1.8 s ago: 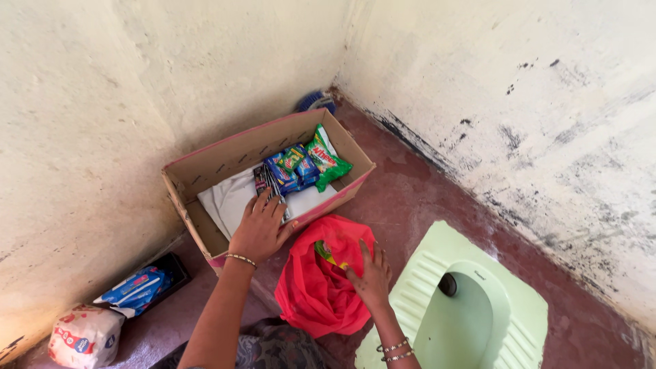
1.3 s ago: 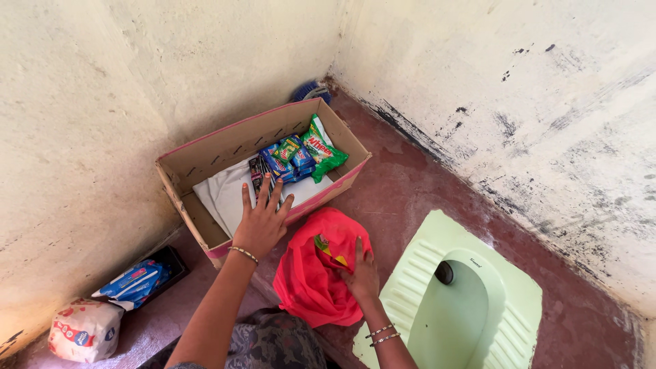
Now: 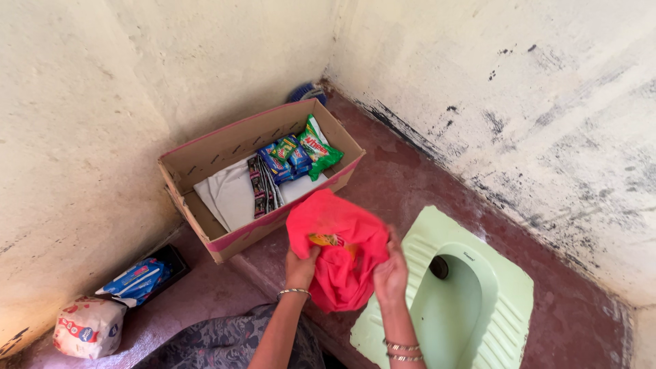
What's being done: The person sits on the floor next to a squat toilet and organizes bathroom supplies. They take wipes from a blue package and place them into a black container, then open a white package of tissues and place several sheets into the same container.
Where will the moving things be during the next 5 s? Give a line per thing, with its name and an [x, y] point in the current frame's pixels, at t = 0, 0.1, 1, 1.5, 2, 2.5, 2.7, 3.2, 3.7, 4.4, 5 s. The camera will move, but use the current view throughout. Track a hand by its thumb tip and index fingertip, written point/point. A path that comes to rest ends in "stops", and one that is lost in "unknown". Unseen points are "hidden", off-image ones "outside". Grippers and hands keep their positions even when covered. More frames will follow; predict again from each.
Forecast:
open cardboard box: [260, 176] [260, 176] [260, 176] [260, 176] [262, 174] [273, 164] [276, 166] [275, 168] [277, 164] [271, 161] [277, 158]
blue plastic package: [135, 282] [135, 282] [135, 282] [135, 282] [135, 282] [135, 282] [135, 282] [135, 282] [135, 282] [135, 282] [150, 287]
left hand: [318, 246]/[310, 238] [314, 245]/[308, 237] [309, 249]/[280, 226] [275, 241]/[262, 219] [216, 235]/[196, 208] [260, 231]/[232, 207] [262, 228]/[234, 207] [263, 227]/[234, 206] [228, 246]/[206, 217] [183, 277]/[168, 256] [177, 295]/[176, 293]
right hand: [392, 242]/[389, 224] [405, 236]/[408, 219] [357, 247]/[377, 237] [305, 226]/[332, 199] [252, 220]/[262, 216] [294, 207]/[297, 209] [297, 206]/[298, 208] [293, 234]/[288, 209] [262, 240]/[255, 220] [200, 219]/[195, 197] [202, 215]/[200, 198]

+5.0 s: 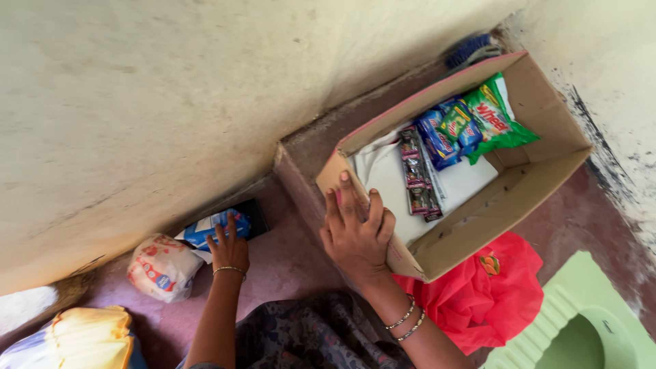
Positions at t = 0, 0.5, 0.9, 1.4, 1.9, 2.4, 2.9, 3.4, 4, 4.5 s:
open cardboard box: [451, 164] [449, 168] [454, 188] stops
blue plastic package: [216, 230] [255, 216] [300, 223] [437, 247] [455, 284] [449, 305] [463, 294] stops
black rectangular container: [244, 220] [244, 220] [244, 220] [244, 220] [244, 220] [244, 220] [244, 220] [244, 220] [258, 224] [294, 228]
left hand: [242, 250]/[240, 245] [258, 229]/[254, 211] [295, 240]/[279, 215] [425, 260]/[400, 225] [430, 317]/[432, 278] [365, 300]/[363, 288] [282, 266]/[276, 241] [278, 265]/[272, 253] [260, 241]/[264, 235] [309, 258]/[306, 219]
right hand: [332, 214]/[337, 190] [319, 231]/[328, 196] [330, 261]/[334, 219] [480, 330]/[491, 272] [463, 318]/[505, 302] [428, 322]/[485, 299] [368, 257]/[378, 231] [380, 246]/[383, 232] [378, 247]/[382, 232] [377, 267]/[392, 234]

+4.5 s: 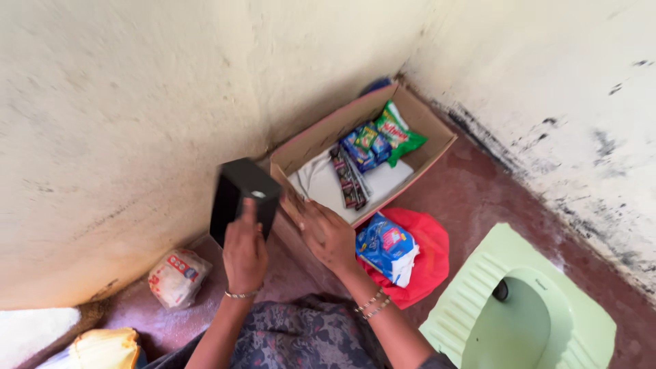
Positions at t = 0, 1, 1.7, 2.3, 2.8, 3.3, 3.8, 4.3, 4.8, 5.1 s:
blue plastic package: [386, 248] [381, 256] [382, 267] [393, 280] [384, 287] [396, 256] [392, 257] [398, 260] stops
black rectangular container: [244, 204] [433, 264] [415, 270] [444, 271] stops
left hand: [259, 225]/[249, 196] [391, 290]/[399, 254] [360, 254]/[360, 247] [369, 264]/[377, 254] [380, 263]/[374, 254] [363, 242]/[359, 231] [372, 250]/[363, 254] [378, 255]/[372, 239] [395, 261]/[391, 247] [381, 263]/[396, 244]
right hand: [305, 226]/[308, 202] [445, 291]/[449, 282] [414, 295]/[423, 287] [401, 293]/[398, 278] [400, 302]/[395, 280] [419, 271]/[417, 265] [419, 269]/[410, 266] [415, 271]/[413, 270] [400, 271]/[404, 272] [408, 277]/[412, 276]

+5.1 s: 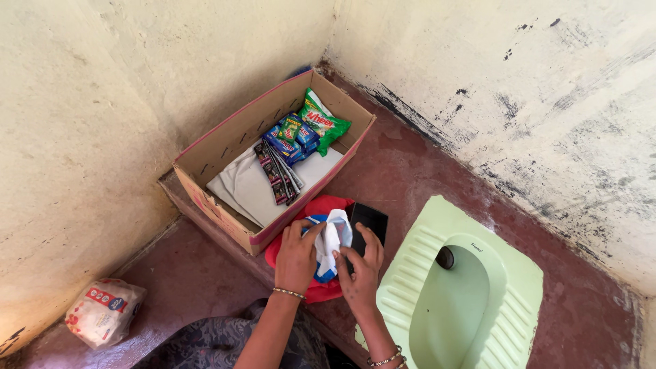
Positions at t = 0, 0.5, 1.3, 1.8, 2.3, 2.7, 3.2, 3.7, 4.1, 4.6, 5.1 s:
blue plastic package: [326, 244] [319, 233] [308, 244] [308, 236] [314, 234] [314, 232] [309, 237] [310, 243] stops
white wrapped pad: hidden [333, 229] [339, 228] [369, 224] [378, 225] [376, 222] [372, 229] [354, 237] [358, 242] [373, 220] [368, 216]
left hand: [310, 245]/[321, 223] [329, 265]/[319, 219] [327, 268]/[327, 262] [315, 258]/[314, 243] [323, 260]/[324, 232] [325, 258]/[327, 228] [331, 258]/[342, 248] [338, 272]/[348, 259] [333, 277]/[332, 267] stops
right hand: [336, 254]/[341, 252] [341, 233]/[341, 234] [351, 216]/[347, 220] [399, 226]/[393, 225] [385, 228]/[378, 229] [385, 224]/[383, 232] [368, 244]/[368, 240] [359, 233]/[367, 232] [359, 234]/[368, 233] [373, 224]/[362, 213] [377, 218]/[382, 196]

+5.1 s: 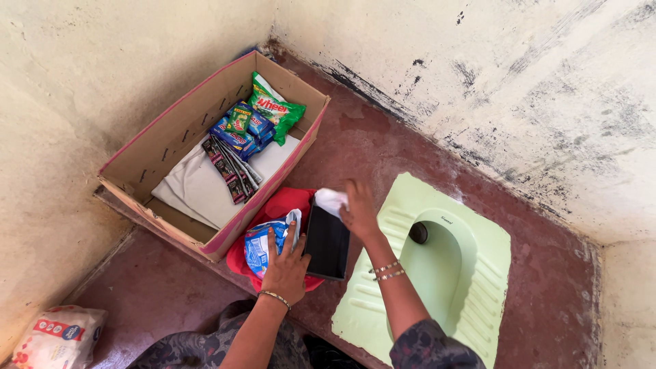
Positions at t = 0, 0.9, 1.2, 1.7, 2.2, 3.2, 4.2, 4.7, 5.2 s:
blue plastic package: [271, 244] [270, 243] [269, 243] [269, 244] [270, 245] [271, 253] [278, 265] [282, 260] [282, 255]
left hand: [301, 274]/[302, 260] [302, 273]/[310, 252] [303, 278]/[310, 246] [301, 276]/[301, 267] [306, 280]/[317, 253] [256, 256]/[255, 230] [266, 237]/[264, 238] [262, 237]/[258, 233] [275, 233]/[266, 230]
right hand: [343, 204]/[344, 180] [347, 213]/[354, 195] [343, 221]/[345, 206] [342, 201]/[345, 192] [340, 202]/[346, 190] [276, 255]/[276, 249] [275, 260]/[286, 244] [304, 256]/[308, 245] [307, 264]/[307, 254]

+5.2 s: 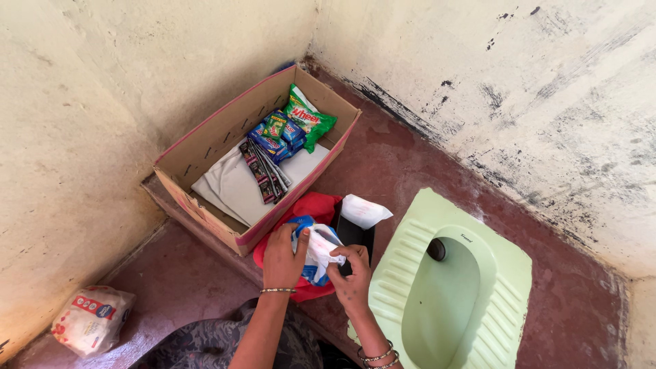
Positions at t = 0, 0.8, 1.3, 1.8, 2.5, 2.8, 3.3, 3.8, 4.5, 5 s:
blue plastic package: [311, 252] [316, 261] [321, 267] [319, 267] [311, 240] [295, 247] stops
white wrapped pad: [325, 249] [326, 249] [336, 248] [340, 243] [376, 225] [374, 224] [366, 225] [363, 218] [358, 215] [354, 216]
left hand: [306, 231]/[297, 228] [303, 236]/[307, 231] [306, 241]/[313, 230] [296, 237]/[297, 224] [356, 267]/[362, 248] [321, 272]/[323, 249] [353, 285]/[354, 265] [338, 282]/[332, 274] stops
right hand: [332, 264]/[333, 255] [326, 260]/[333, 249] [341, 253]/[348, 245] [357, 246]/[359, 242] [392, 225]/[398, 222] [387, 224]/[391, 221] [376, 221]/[381, 214] [374, 217]/[372, 210] [364, 211]/[367, 206] [354, 229]/[366, 191]

